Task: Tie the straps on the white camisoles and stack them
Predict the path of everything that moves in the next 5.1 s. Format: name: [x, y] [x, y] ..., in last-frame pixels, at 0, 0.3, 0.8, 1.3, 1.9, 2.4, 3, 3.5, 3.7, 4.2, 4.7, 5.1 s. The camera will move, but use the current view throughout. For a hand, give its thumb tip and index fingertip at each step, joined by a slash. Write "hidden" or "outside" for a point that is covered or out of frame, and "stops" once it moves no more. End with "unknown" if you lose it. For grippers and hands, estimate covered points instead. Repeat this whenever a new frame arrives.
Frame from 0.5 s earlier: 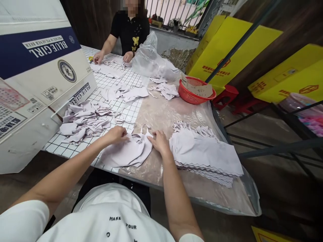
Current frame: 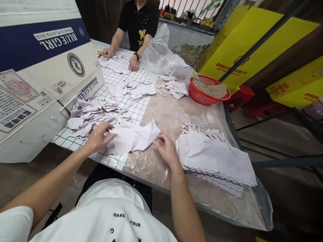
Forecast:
white camisole: [132, 137] [131, 137] [131, 134] [134, 133] [128, 126] [127, 119] [115, 120] [120, 122] [131, 114] [136, 126] [135, 125] [142, 136]
left hand: [116, 133]/[114, 130] [115, 150]/[115, 152] [110, 138]/[110, 141] [120, 123]/[119, 126] [91, 105]/[89, 107] [101, 89]/[98, 92] [106, 93]/[101, 96] [133, 108]/[129, 111] [147, 76]/[145, 78] [115, 128]/[107, 131] [123, 130]/[119, 127] [119, 136]/[117, 134]
right hand: [154, 140]/[156, 137] [145, 145]/[143, 145] [146, 141]/[144, 143] [154, 136]/[154, 133] [171, 138]/[167, 134] [184, 116]/[184, 117] [131, 126]/[131, 119] [140, 104]/[139, 106] [152, 109]/[163, 102] [161, 135]/[161, 133] [155, 132]/[154, 131] [171, 147]/[169, 149]

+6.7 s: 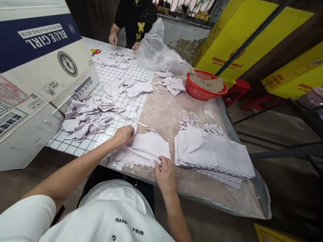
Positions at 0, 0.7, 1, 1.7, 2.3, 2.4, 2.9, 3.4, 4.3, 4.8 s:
white camisole: [142, 149] [149, 148] [148, 149] [150, 150] [139, 149] [140, 149] [135, 152] [133, 153] [131, 155] [136, 152]
left hand: [134, 135]/[133, 137] [125, 145]/[125, 148] [126, 145]/[129, 143] [125, 147]/[125, 149] [117, 151]/[116, 156] [115, 152]/[114, 157] [105, 153]/[104, 155] [102, 157]/[102, 158] [115, 148]/[115, 148] [122, 151]/[126, 146]
right hand: [159, 160]/[158, 159] [167, 158]/[166, 161] [138, 130]/[140, 134] [124, 135]/[132, 143] [145, 122]/[147, 125] [144, 122]/[146, 126] [127, 146]/[135, 147] [136, 142]/[139, 141] [143, 154]/[145, 152] [157, 148]/[159, 149]

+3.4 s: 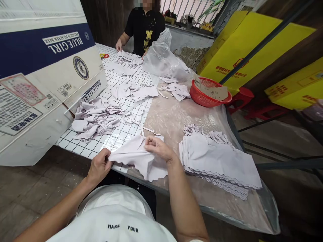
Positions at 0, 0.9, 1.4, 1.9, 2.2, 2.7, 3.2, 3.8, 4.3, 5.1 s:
white camisole: [139, 157] [136, 158] [142, 156] [141, 152] [139, 150] [137, 153] [135, 153] [142, 168] [171, 87] [142, 153]
left hand: [108, 159]/[108, 160] [121, 151]/[121, 150] [128, 154]/[132, 149] unknown
right hand: [143, 145]/[146, 144] [148, 158]/[150, 156] [163, 152]/[164, 154] [167, 147]/[166, 149] [171, 149]/[171, 150] [175, 168]/[173, 173] [171, 168]/[170, 173] [184, 152]/[188, 156] unknown

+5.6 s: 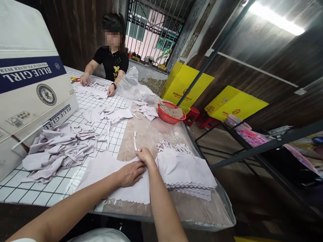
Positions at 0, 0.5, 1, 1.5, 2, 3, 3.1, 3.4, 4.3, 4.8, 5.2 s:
white camisole: [117, 180] [113, 177] [110, 177] [109, 177] [107, 178] [114, 179] stops
left hand: [142, 176]/[146, 171] [141, 176]/[146, 170] [141, 176]/[143, 173] [141, 176]/[145, 174] [140, 176]/[145, 174] [133, 169]/[130, 167] [132, 172]/[130, 169] [129, 172]/[131, 173] [134, 172]/[131, 174] stops
right hand: [135, 152]/[137, 154] [143, 181]/[142, 177] [143, 170]/[146, 163] [154, 181]/[154, 184] [163, 198]/[160, 202] [138, 163]/[138, 163] [138, 165]/[138, 164] [137, 166]/[138, 165] [136, 171]/[137, 170] stops

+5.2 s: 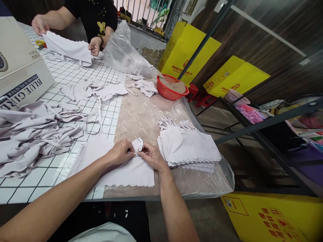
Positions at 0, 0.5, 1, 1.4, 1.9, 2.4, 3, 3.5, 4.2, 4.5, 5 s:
white camisole: [113, 165] [113, 165] [112, 165] [115, 165] [109, 164] [103, 166] [103, 169] [106, 164] [104, 165] [108, 172] [113, 166]
left hand: [135, 153]/[132, 156] [134, 152]/[131, 155] [139, 175]/[145, 166] [141, 189]/[148, 172] [93, 157]/[100, 146] [83, 152]/[97, 147] [83, 152]/[97, 146] [82, 153]/[95, 138] [92, 154]/[101, 146] [91, 154]/[101, 145] [87, 152]/[97, 139]
right hand: [137, 152]/[138, 152] [134, 149]/[136, 149] [137, 139]/[142, 133] [139, 125]/[139, 121] [102, 125]/[106, 125] [96, 117]/[104, 114] [89, 143]/[98, 140] [90, 135]/[92, 136] [86, 117]/[87, 116] [101, 165]/[102, 164] [92, 148]/[99, 149]

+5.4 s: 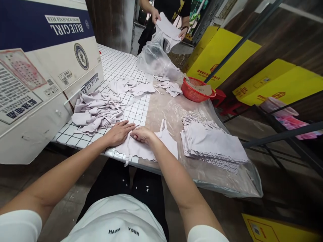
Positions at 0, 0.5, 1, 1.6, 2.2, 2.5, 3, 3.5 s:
left hand: [128, 132]/[136, 127] [129, 134]/[132, 126] [136, 125]/[138, 127] [134, 120]/[136, 121] [145, 121]/[145, 123] [150, 122]/[148, 125] [146, 130]/[145, 129] [142, 135]/[141, 136]
right hand: [131, 134]/[134, 133] [161, 123]/[161, 122] [139, 126]/[142, 128] [138, 152]/[134, 158] [151, 113]/[149, 114] [152, 115]/[149, 116] [151, 118]/[151, 122] [145, 132]/[149, 134]

